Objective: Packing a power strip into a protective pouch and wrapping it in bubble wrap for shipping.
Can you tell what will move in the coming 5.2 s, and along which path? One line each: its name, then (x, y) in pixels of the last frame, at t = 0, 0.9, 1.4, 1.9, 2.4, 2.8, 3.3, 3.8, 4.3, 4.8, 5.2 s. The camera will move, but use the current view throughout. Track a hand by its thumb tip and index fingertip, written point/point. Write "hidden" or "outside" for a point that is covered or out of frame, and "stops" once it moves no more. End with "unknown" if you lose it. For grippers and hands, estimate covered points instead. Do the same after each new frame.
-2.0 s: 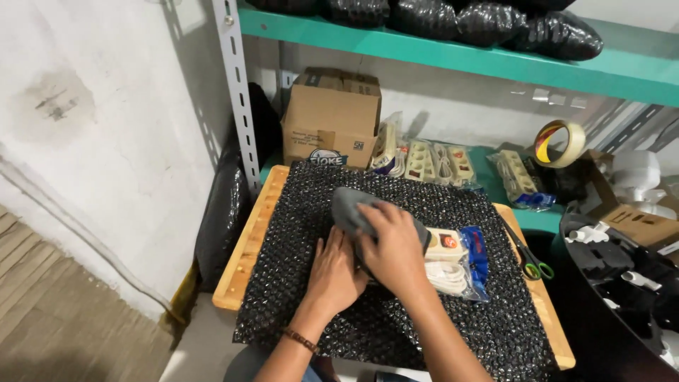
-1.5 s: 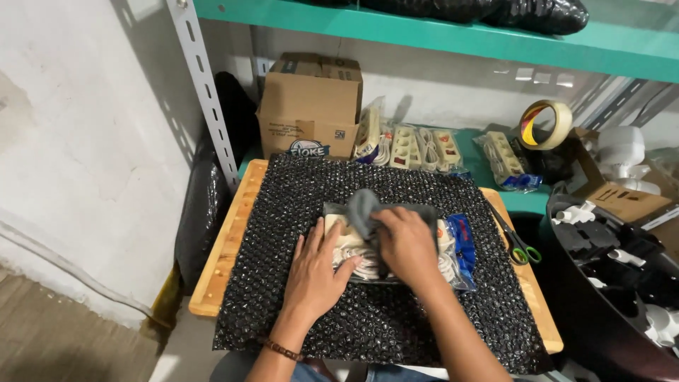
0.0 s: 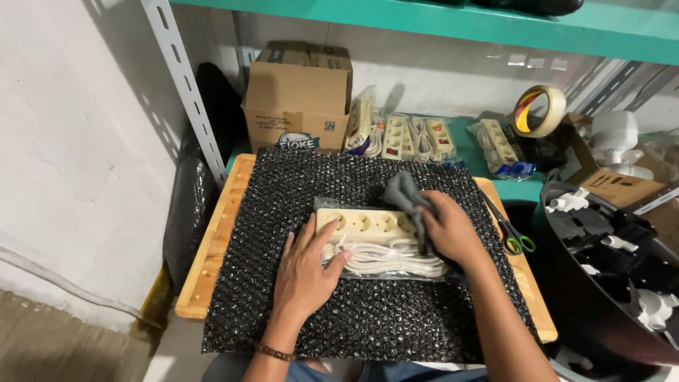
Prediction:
gray cleaning cloth: (414, 207) (379, 233) (452, 226) (333, 233) (332, 216) (360, 214) (421, 214) (460, 234) (400, 269) (451, 260) (494, 258)
left hand: (348, 251)/(337, 218) (325, 254)/(316, 217) (323, 251)/(313, 227) (317, 253)/(310, 257) (333, 257)/(315, 255) (353, 255)/(331, 208) (371, 255)/(346, 213) (373, 257)/(345, 217) (340, 246)/(342, 215) (347, 245)/(343, 213) (348, 244)/(345, 218)
right hand: (420, 211)/(415, 201) (384, 257)/(385, 230) (468, 226)/(458, 210) (305, 231)/(312, 239) (304, 198)/(317, 200) (348, 189)/(351, 183) (424, 211)/(429, 207) (480, 247)/(470, 229) (359, 276)/(363, 245) (462, 273)/(455, 246) (489, 252)/(493, 236)

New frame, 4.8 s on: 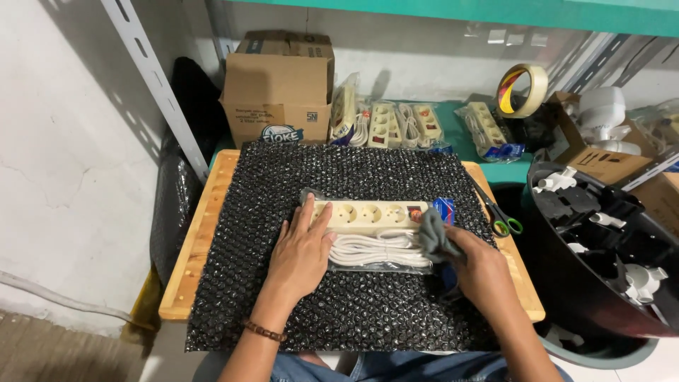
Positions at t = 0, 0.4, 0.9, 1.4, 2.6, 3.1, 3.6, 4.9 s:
gray cleaning cloth: (439, 244) (484, 241) (412, 250) (305, 281) (168, 268) (167, 257) (181, 264) (179, 257)
left hand: (333, 235)/(328, 203) (333, 234)/(330, 208) (376, 236)/(377, 224) (311, 256)/(313, 243) (182, 230)/(179, 215) (174, 231)/(168, 211) (209, 252)/(194, 223) (248, 270)/(252, 254)
right hand: (451, 256)/(443, 230) (476, 234)/(480, 218) (396, 238)/(395, 226) (314, 291)/(312, 242) (206, 326)/(222, 281) (252, 293)/(252, 294) (266, 279)/(262, 282) (382, 340)/(362, 281)

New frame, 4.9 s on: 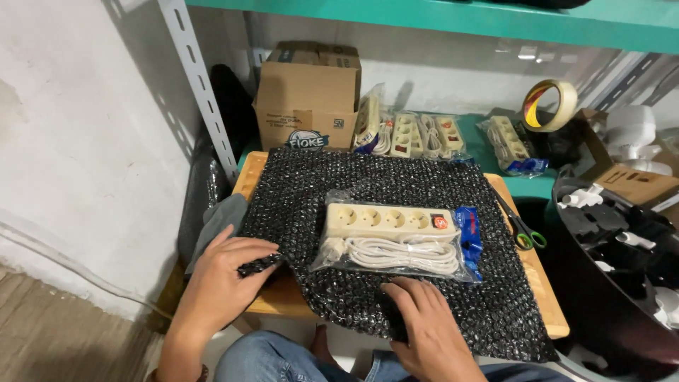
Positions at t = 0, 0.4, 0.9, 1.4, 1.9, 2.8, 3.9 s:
power strip in clear plastic pouch: (398, 238) (398, 238) (398, 238) (398, 237) (397, 238) (402, 237) (405, 223)
black bubble wrap sheet: (384, 265) (382, 256) (379, 261) (377, 258) (376, 260) (368, 225) (372, 235)
left hand: (277, 266)/(281, 252) (277, 297)/(296, 257) (348, 334)/(365, 310) (359, 316)/(352, 324) (358, 315)/(356, 323) (366, 284)/(361, 258) (346, 238)/(346, 235)
right hand: (401, 346)/(384, 285) (468, 335)/(435, 299) (474, 327)/(454, 319) (416, 286)/(417, 258) (417, 267)/(412, 265) (473, 283)/(468, 279) (478, 253)/(477, 244)

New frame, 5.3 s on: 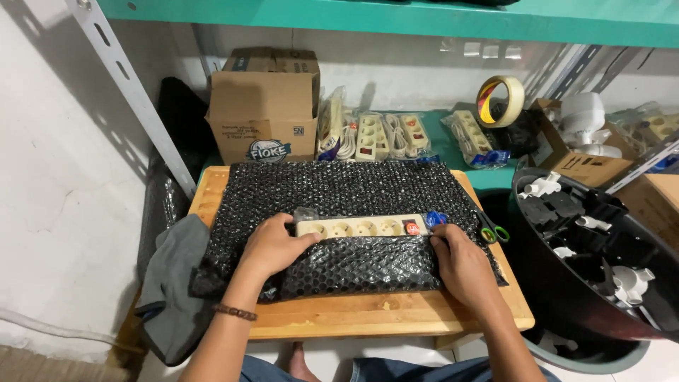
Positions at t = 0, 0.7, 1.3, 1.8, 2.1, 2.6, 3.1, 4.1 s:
left hand: (321, 238)/(295, 222) (310, 235)/(294, 222) (296, 236)/(287, 221) (294, 242)/(286, 226) (297, 244)/(286, 230) (330, 274)/(322, 232) (312, 248)/(314, 251) (303, 236)/(310, 237)
right hand: (436, 242)/(435, 238) (437, 241)/(437, 237) (440, 241)/(439, 238) (437, 240)/(437, 235) (427, 237)/(431, 235) (423, 234)/(427, 233) (408, 245)/(411, 243) (401, 229)/(405, 229)

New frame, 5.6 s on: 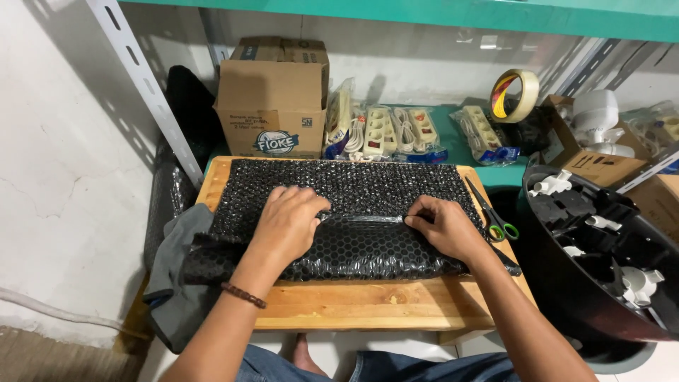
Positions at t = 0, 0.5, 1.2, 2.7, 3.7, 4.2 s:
left hand: (316, 222)/(326, 211) (322, 222)/(324, 232) (349, 293)/(341, 220) (348, 286)/(344, 223) (325, 276)/(324, 240) (316, 254)/(305, 247)
right hand: (411, 223)/(409, 221) (409, 223)/(404, 219) (411, 215)/(419, 203) (407, 281)/(398, 234) (420, 267)/(409, 238) (414, 253)/(411, 225)

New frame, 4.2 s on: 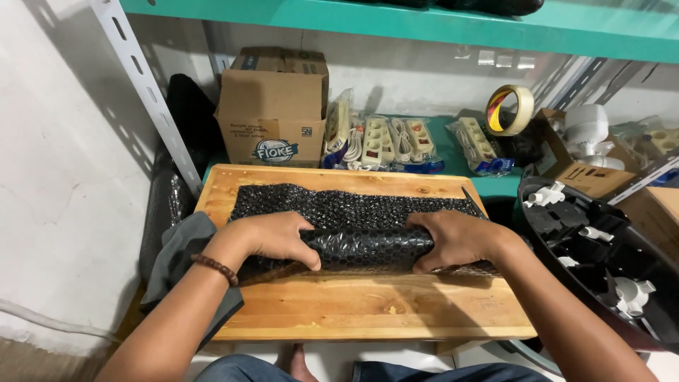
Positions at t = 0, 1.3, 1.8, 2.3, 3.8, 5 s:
black bubble wrap sheet: (361, 236) (359, 234) (354, 234) (354, 233) (366, 229) (367, 222)
left hand: (317, 262)/(306, 255) (312, 219)/(290, 216) (322, 220)/(286, 206) (338, 271)/(334, 207) (315, 256)/(332, 208) (315, 220)/(318, 204)
right hand: (414, 263)/(411, 235) (407, 228)/(404, 213) (404, 227)/(403, 212) (401, 231)/(400, 197) (411, 264)/(395, 224) (419, 225)/(406, 192)

